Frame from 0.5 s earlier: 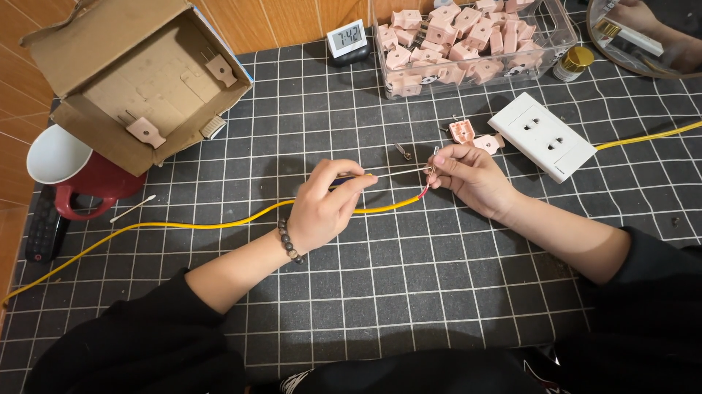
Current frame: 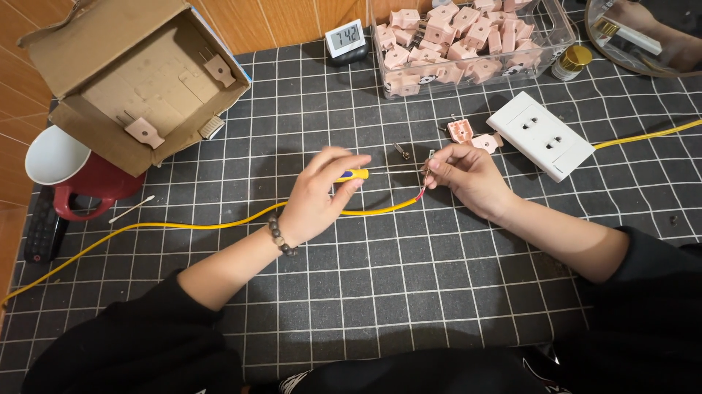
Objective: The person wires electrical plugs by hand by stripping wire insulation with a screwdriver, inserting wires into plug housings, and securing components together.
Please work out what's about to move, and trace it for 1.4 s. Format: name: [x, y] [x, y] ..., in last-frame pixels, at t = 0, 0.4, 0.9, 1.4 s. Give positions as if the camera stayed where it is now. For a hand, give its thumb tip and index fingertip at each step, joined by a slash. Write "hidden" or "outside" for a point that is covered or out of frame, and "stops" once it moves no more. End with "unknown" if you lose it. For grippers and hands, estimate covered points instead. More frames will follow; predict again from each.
yellow-handled screwdriver: [366, 174] [366, 174] [377, 221] [337, 156]
yellow cable with stripped end: [219, 227] [219, 225] [220, 224] [196, 189]
small metal plug prong: [429, 163] [429, 163] [435, 167] [444, 154]
left hand: [360, 178]/[367, 161] [359, 175]/[367, 166] [370, 218]/[373, 205] [328, 165]/[329, 144]
right hand: [430, 163]/[427, 164] [429, 163]/[427, 164] [438, 156]/[432, 162] [447, 143]/[440, 144]

